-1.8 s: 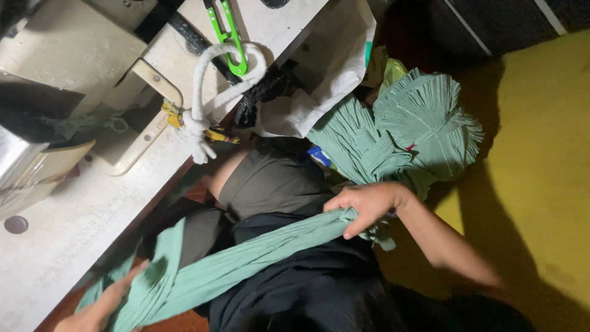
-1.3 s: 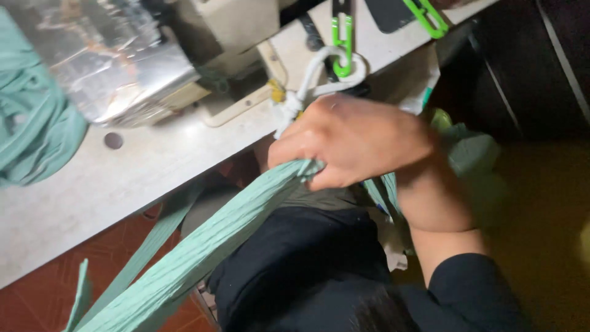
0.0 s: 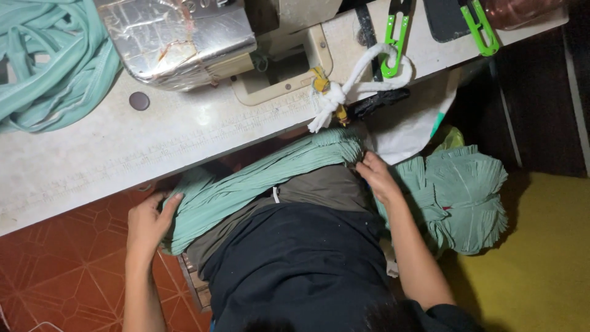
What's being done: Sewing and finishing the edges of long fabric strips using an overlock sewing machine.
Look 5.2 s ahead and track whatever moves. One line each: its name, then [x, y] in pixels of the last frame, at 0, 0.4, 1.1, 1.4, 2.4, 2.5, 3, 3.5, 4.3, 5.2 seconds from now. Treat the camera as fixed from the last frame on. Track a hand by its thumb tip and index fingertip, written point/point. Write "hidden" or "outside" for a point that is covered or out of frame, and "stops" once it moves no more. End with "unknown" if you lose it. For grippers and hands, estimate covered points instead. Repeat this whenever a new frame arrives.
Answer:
bundle of mint green fabric strips: [254, 182] [263, 173] [271, 180] [269, 181] [239, 225] [245, 231] [246, 196] [239, 210] [199, 251] [172, 272]
single mint green fabric strip: hidden [397, 168] [497, 220] [551, 248] hidden hidden hidden hidden hidden hidden
left hand: [177, 194]/[172, 202] [227, 169]/[227, 168] [249, 161]/[253, 161] [250, 161]/[252, 164] [152, 274]/[161, 264] [116, 297]/[126, 292] [230, 228]/[211, 179] [197, 263]/[187, 238] [188, 312]/[150, 275] [100, 265]/[98, 251]
right hand: [359, 162]/[366, 154] [420, 168]/[413, 168] unknown

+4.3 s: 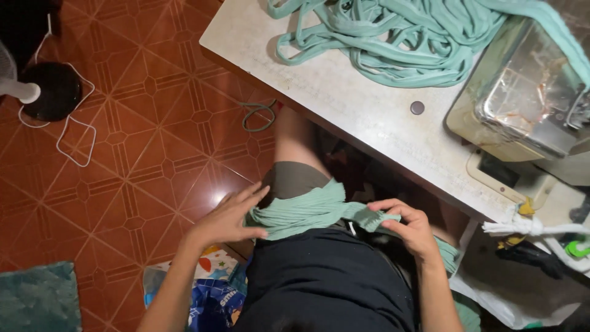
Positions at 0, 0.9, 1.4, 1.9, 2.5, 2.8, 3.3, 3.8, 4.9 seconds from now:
bundle of mint green fabric strips: [318, 208] [342, 206] [303, 191] [285, 180] [283, 160] [315, 189] [352, 214] [375, 187] [473, 203]
thin green fabric scrap: [258, 116] [258, 116] [258, 116] [258, 116] [204, 161] [179, 178] [117, 67] hidden hidden
left hand: [270, 235]/[270, 187] [250, 148]/[254, 140] [196, 166]/[197, 169] [223, 178]/[230, 178] [197, 166]/[194, 161] [171, 174]/[160, 165] outside outside [484, 173]/[489, 167]
right hand: [378, 224]/[381, 226] [405, 205]/[406, 209] [381, 132]/[392, 134] [405, 152]/[418, 153] [378, 123]/[388, 123] [383, 134]/[395, 140] [423, 182]/[421, 184] [422, 183]/[426, 185] [519, 179]/[534, 169]

